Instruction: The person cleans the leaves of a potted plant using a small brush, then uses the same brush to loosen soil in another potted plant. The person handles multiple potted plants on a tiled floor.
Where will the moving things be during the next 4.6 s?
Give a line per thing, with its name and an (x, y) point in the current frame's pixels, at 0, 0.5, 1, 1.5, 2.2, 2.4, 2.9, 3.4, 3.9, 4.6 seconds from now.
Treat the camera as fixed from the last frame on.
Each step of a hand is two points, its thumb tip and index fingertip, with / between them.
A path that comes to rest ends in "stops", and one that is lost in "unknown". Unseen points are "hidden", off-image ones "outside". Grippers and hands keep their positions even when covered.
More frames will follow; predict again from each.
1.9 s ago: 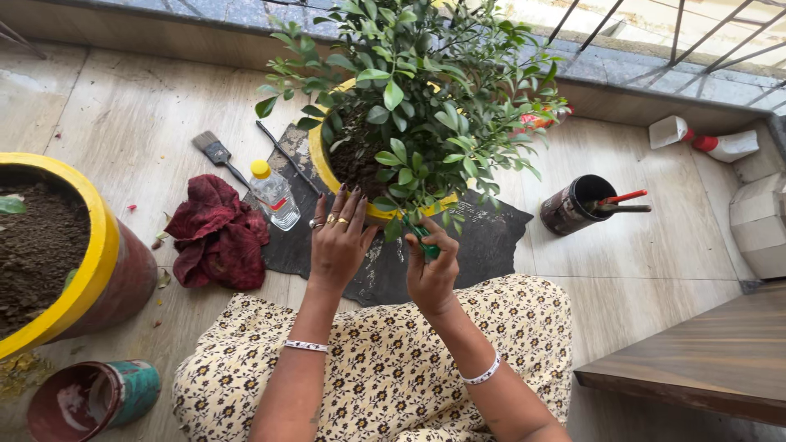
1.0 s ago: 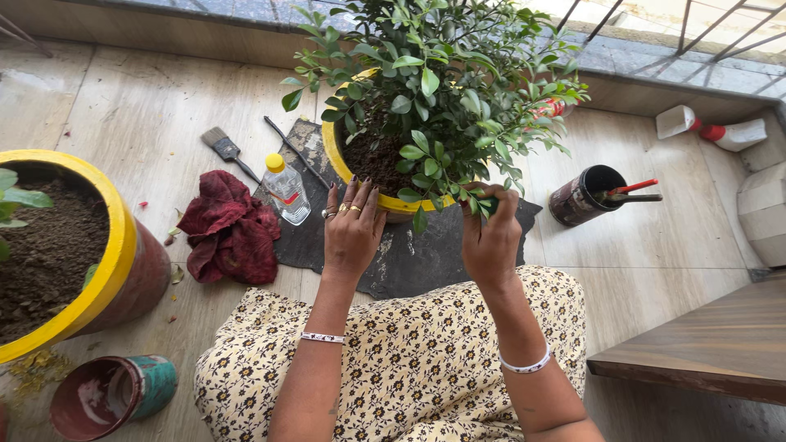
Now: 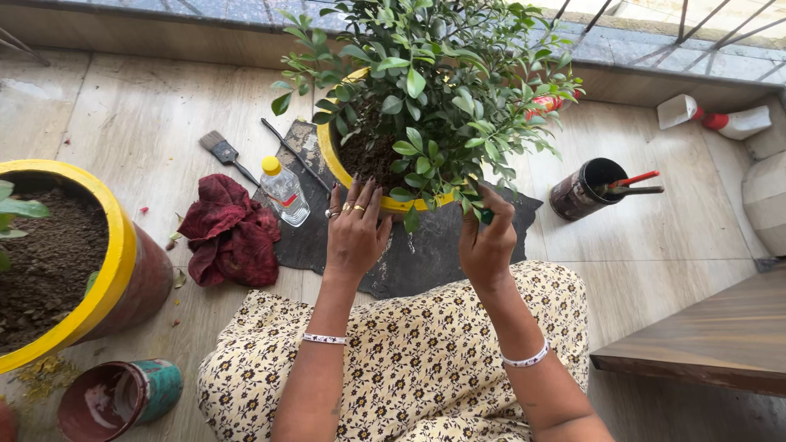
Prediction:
green-handled screwdriver: (479, 209) (390, 199) (367, 173) (339, 182) (335, 153) (325, 138) hidden hidden hidden (353, 141)
left hand: (387, 216)/(377, 188) (343, 205)/(324, 181) (338, 201)/(328, 178) (335, 199)/(336, 182) (332, 170)/(333, 160) (323, 159)/(324, 146) (331, 142)/(327, 138) (336, 132)/(336, 138) (326, 149)/(326, 153) (347, 160)/(351, 155)
right hand: (468, 207)/(484, 200) (384, 216)/(397, 214) (358, 182)/(362, 177) (375, 233)/(370, 212) (407, 229)/(408, 201) stops

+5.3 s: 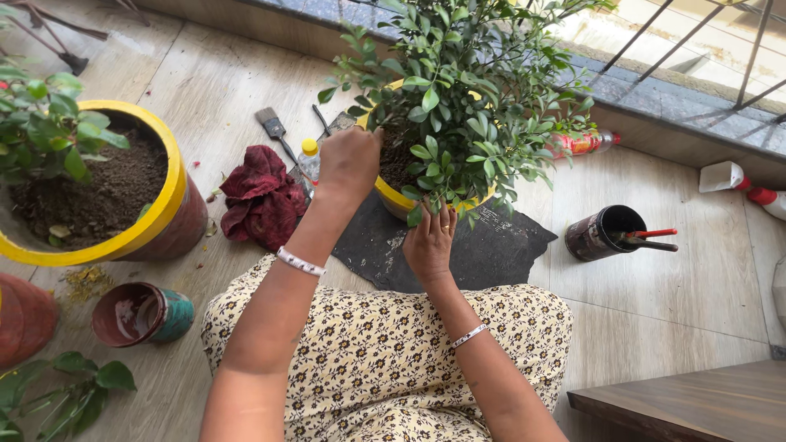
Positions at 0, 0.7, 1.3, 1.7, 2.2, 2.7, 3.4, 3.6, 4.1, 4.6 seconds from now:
green-handled screwdriver: (377, 130) hidden hidden hidden (379, 151) (411, 210) (485, 196) (511, 199) (505, 197) (473, 204)
left hand: (375, 139)/(366, 152) (372, 167)/(373, 172) (390, 162)/(392, 166) (370, 174)/(373, 175) (371, 172)/(374, 169) (426, 223)/(418, 201) (391, 235)/(393, 202) (401, 234)/(404, 204) stops
right hand: (418, 227)/(420, 201) (420, 229)/(420, 199) (420, 230)/(420, 200) (419, 230)/(420, 200) (418, 229)/(420, 198) (407, 219)/(418, 193) (466, 201)/(469, 190) (482, 192)/(490, 186) (486, 192)/(503, 185) (457, 196)/(472, 192)

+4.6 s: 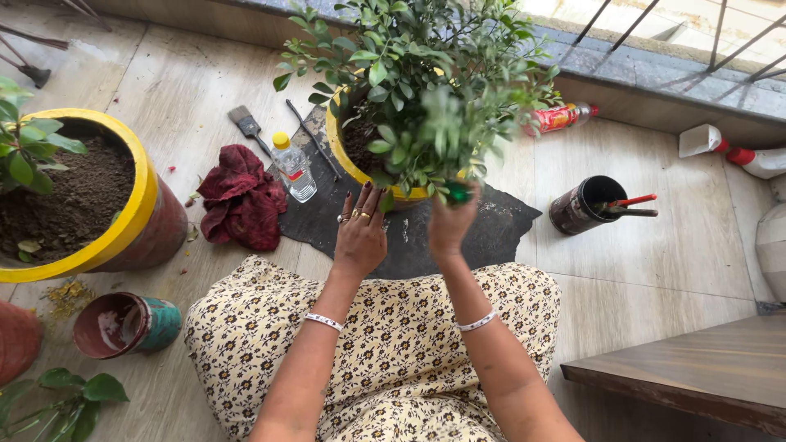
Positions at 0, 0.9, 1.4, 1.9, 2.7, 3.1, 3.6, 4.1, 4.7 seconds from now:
green-handled screwdriver: (453, 189) (491, 170) (515, 147) (490, 173) (472, 204) (461, 202) (480, 185) (492, 186) (446, 200)
left hand: (378, 225)/(382, 190) (378, 226)/(383, 189) (375, 227)/(385, 192) (375, 225)/(383, 189) (375, 226)/(384, 189) (378, 227)/(384, 189) (422, 236)/(424, 199) (430, 200)/(404, 173) (396, 208)/(369, 174)
right hand: (437, 182)/(452, 177) (475, 172)/(491, 167) (500, 149)/(502, 142) (485, 174)/(492, 161) (480, 215)/(487, 201) (470, 214)/(476, 200) (491, 199)/(497, 187) (502, 200)/(510, 189) (436, 201)/(441, 190)

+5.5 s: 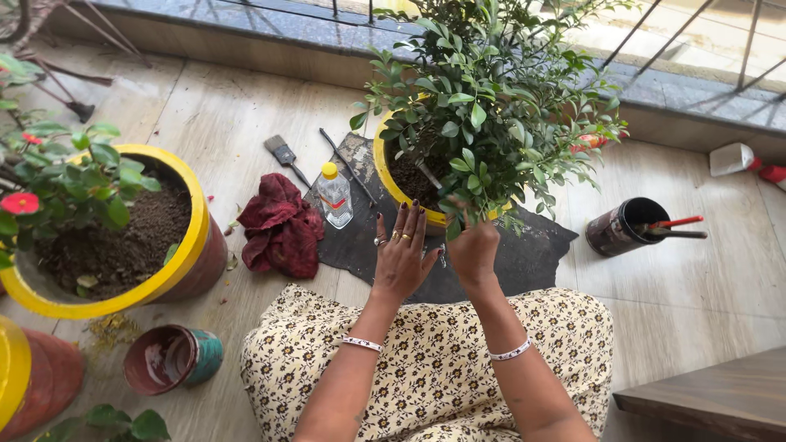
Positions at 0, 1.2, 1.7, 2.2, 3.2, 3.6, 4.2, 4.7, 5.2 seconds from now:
green-handled screwdriver: (442, 190) (525, 213) (546, 208) (555, 206) (539, 205) (534, 204) (489, 219) (494, 225) (540, 230)
left hand: (438, 249)/(419, 209) (432, 240)/(418, 204) (443, 252)/(442, 214) (449, 252)/(434, 214) (449, 253)/(438, 216) (449, 254)/(439, 216) (443, 265)/(437, 229) (443, 282)/(442, 247) (474, 284)/(469, 253)
right hand: (456, 210)/(457, 196) (518, 210)/(522, 198) (541, 208)/(547, 197) (547, 201)/(554, 194) (553, 156)/(540, 163) (534, 211)/(537, 207) (484, 219)/(488, 207) (521, 237)/(512, 228) (562, 248)/(557, 244)

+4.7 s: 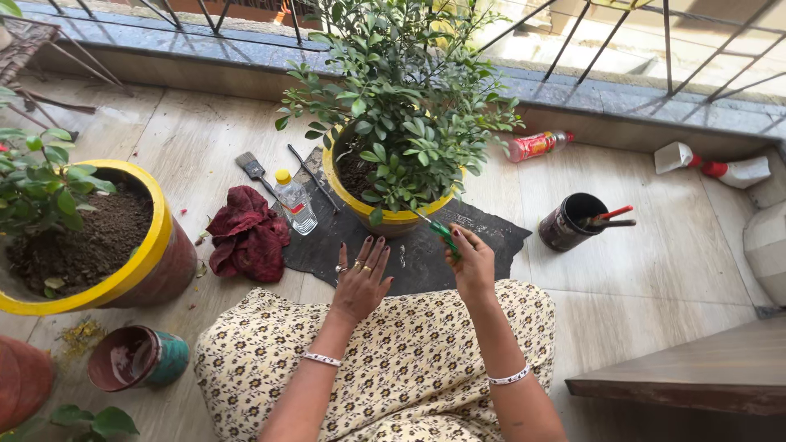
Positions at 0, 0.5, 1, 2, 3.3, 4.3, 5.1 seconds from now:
green-handled screwdriver: (434, 225) (484, 230) (504, 225) (520, 215) (34, 349) (22, 326) outside
left hand: (392, 280)/(387, 246) (415, 278)/(405, 248) (463, 272)/(474, 244) (360, 222)/(328, 175) outside (60, 425)/(38, 403) (80, 382)/(11, 392)
right hand: (457, 234)/(451, 227) (504, 246)/(499, 243) (522, 248)/(517, 245) (538, 242)/(530, 238) (105, 334)/(91, 341) (66, 317)/(58, 315) (14, 312)/(16, 312)

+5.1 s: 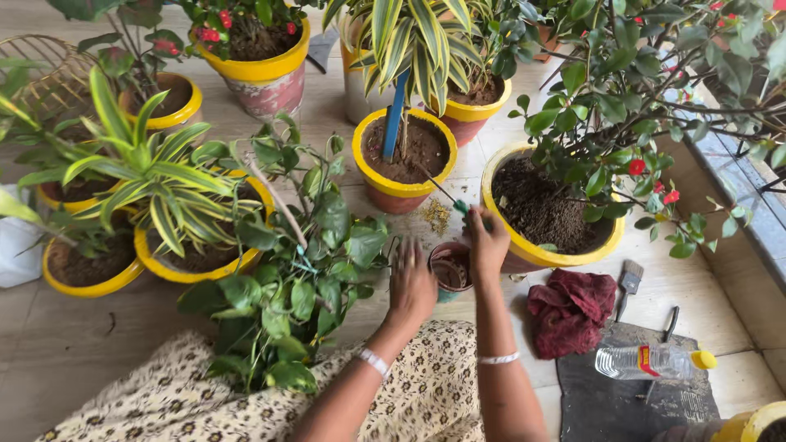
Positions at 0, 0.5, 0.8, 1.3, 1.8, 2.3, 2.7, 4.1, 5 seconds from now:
green-handled screwdriver: (454, 201) (461, 163) (462, 176) (470, 178) (467, 175) (466, 172) (465, 164) (474, 162) (459, 155)
left hand: (433, 275)/(415, 240) (430, 205)/(422, 179) (433, 202)/(424, 175) (432, 204)/(423, 174) (431, 203)/(424, 172) (428, 204)/(424, 175) (428, 204)/(424, 175) (422, 213)/(420, 182) (423, 213)/(420, 180)
right hand: (471, 210)/(469, 209) (462, 163)/(462, 158) (465, 184)/(469, 176) (461, 181)/(468, 172) (466, 177)/(471, 171) (464, 172)/(469, 168) (469, 169)/(472, 165) (474, 167)/(479, 163) (455, 158)/(460, 153)

